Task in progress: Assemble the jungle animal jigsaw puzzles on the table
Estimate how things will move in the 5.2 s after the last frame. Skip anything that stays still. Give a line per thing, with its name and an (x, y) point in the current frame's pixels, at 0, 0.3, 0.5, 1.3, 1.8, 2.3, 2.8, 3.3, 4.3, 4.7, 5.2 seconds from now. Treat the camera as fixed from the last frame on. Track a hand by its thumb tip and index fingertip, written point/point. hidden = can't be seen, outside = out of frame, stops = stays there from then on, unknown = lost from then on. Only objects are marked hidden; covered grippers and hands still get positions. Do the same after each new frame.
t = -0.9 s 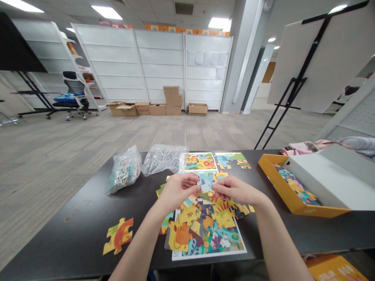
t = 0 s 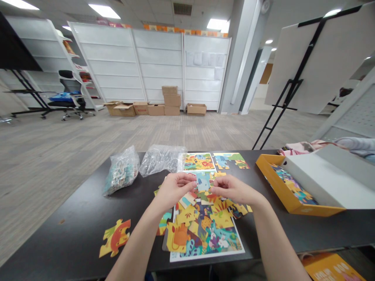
light blue elephant puzzle piece: (203, 181) (203, 182) (203, 181) (202, 179) (218, 159) (235, 159) (231, 162) stops
left hand: (199, 184)/(197, 183) (199, 186)/(197, 185) (199, 186)/(197, 184) (198, 185)/(197, 182) (194, 178)/(195, 174) (192, 175)/(193, 175) (192, 175)/(192, 177) stops
right hand: (209, 190)/(222, 193) (208, 190)/(221, 195) (208, 188)/(221, 195) (207, 182)/(212, 186) (221, 160)/(223, 162) (237, 160)/(242, 163) (236, 163)/(238, 165) (236, 164)/(237, 164) (232, 163)/(229, 161) (237, 162)/(235, 162) (228, 164)/(229, 165)

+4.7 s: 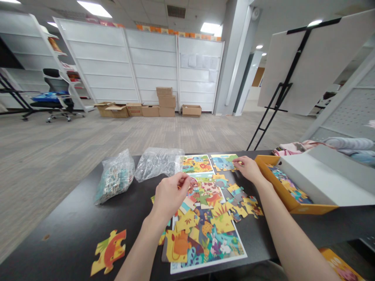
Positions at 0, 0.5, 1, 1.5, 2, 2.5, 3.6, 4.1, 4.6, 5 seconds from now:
orange and yellow lion mane puzzle piece: (220, 210) (220, 210) (220, 210) (220, 210) (220, 210) (220, 210) (220, 209) (207, 194) (204, 190) (205, 190)
left hand: (189, 180)/(191, 182) (189, 180)/(190, 183) (188, 179)/(189, 181) (178, 184)/(179, 184) (177, 187)/(178, 186) (170, 193)/(174, 193) (187, 193)/(187, 192) (205, 197)/(204, 192) (201, 189)/(197, 186) (202, 188)/(198, 185)
right hand: (234, 163)/(232, 163) (226, 166)/(227, 166) (248, 150)/(245, 152) (256, 164)/(252, 164) (247, 169)/(244, 170) (244, 170)/(241, 173) (218, 206)/(220, 197) (211, 191)/(213, 190) (207, 196)/(210, 194) (209, 198)/(210, 191)

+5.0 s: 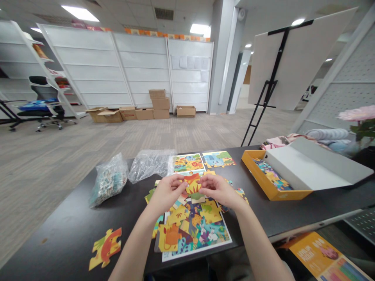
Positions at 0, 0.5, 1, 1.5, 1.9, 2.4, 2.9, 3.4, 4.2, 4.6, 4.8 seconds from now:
orange and yellow lion mane puzzle piece: (193, 185) (192, 190) (194, 192) (166, 194) (152, 202) (134, 206) (135, 206) hidden hidden hidden hidden
cream puzzle piece with teal and orange stripes: (176, 201) (176, 201) (176, 201) (176, 201) (176, 201) (176, 201) (176, 201) (176, 201) (156, 192) (157, 202) (155, 206)
left hand: (190, 184)/(188, 182) (191, 188)/(189, 182) (194, 192)/(193, 185) (165, 187)/(168, 183) (153, 194)/(155, 190) (137, 197)/(137, 196) (138, 200)/(135, 200) (168, 201)/(167, 197) (160, 196)/(156, 191) (156, 209)/(154, 201) (155, 213)/(153, 201)
right hand: (198, 192)/(199, 186) (198, 199)/(197, 191) (197, 193)/(197, 191) (231, 169)/(230, 171) (220, 177)/(219, 180) (240, 175)/(239, 177) (232, 193)/(232, 184) (207, 191)/(206, 190) (181, 218)/(181, 198) (180, 218)/(180, 205) (186, 202)/(189, 202)

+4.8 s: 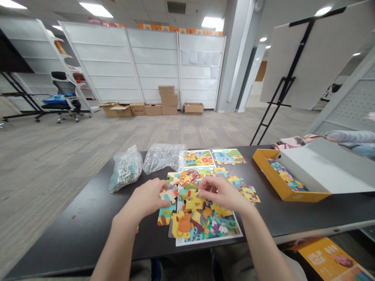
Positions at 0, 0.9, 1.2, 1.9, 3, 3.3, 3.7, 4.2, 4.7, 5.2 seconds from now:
yellow puzzle piece with brown tuft mark: (195, 201) (208, 193) stops
yellow puzzle piece with red-orange patches: hidden (191, 194) (196, 189) (207, 172) (246, 166) (245, 167) stops
left hand: (168, 202)/(166, 192) (190, 205)/(186, 194) (190, 194)/(188, 193) (199, 180)/(197, 174) (194, 179)/(195, 177) (194, 181)/(194, 179) (194, 181)/(194, 180) (197, 181)/(195, 181) stops
right hand: (199, 194)/(202, 195) (208, 189)/(206, 183) (208, 185)/(206, 186) (217, 174)/(217, 174) (253, 165)/(251, 166) (251, 165)/(250, 166) (246, 166)/(248, 167) (241, 169)/(247, 167) stops

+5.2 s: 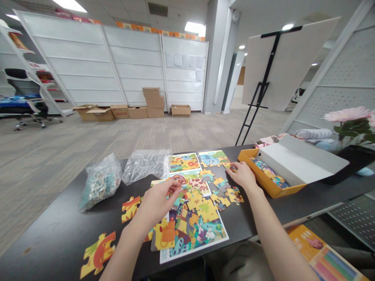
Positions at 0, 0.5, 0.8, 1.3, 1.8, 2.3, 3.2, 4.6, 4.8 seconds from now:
yellow puzzle piece with brown tuft mark: (194, 200) (194, 200) (194, 200) (194, 200) (194, 200) (194, 200) (194, 196) (189, 187) (187, 180)
left hand: (182, 189)/(180, 190) (182, 189)/(181, 190) (182, 190)/(181, 190) (181, 190)/(180, 190) (178, 190)/(178, 190) (161, 189)/(163, 187) (186, 197)/(188, 190) (185, 189)/(181, 186) (188, 185)/(180, 184)
right hand: (228, 168)/(230, 166) (226, 167)/(228, 164) (226, 166)/(226, 165) (225, 165)/(225, 164) (226, 162)/(229, 158) (209, 167)/(208, 170) (194, 206)/(194, 191) (194, 182)/(192, 177) (194, 183)/(195, 182)

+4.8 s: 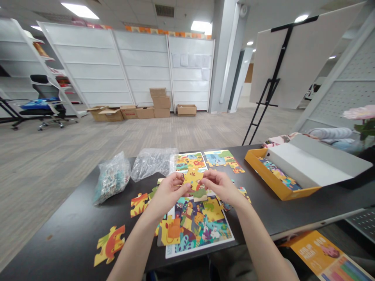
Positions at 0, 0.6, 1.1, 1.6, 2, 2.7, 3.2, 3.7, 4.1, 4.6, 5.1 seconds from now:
orange and yellow lion mane puzzle piece: (139, 205) (139, 205) (139, 205) (139, 205) (139, 205) (139, 205) (140, 203) (140, 202) (138, 203) (137, 192) (140, 199)
yellow puzzle piece with brown tuft mark: (193, 179) (194, 183) (193, 184) (193, 185) (177, 181) (150, 200) (167, 212) stops
left hand: (194, 184)/(186, 182) (196, 195)/(191, 175) (192, 197)/(190, 176) (193, 196)/(190, 178) (173, 181)/(174, 174) (146, 198)/(147, 192) (160, 203)/(162, 201) (138, 208)/(138, 195) (138, 209)/(136, 189) (138, 198)/(133, 178) (141, 205)/(140, 191)
right hand: (200, 181)/(200, 181) (201, 180)/(202, 181) (200, 183)/(201, 183) (201, 182)/(201, 183) (201, 181)/(200, 181) (199, 185)/(197, 187) stops

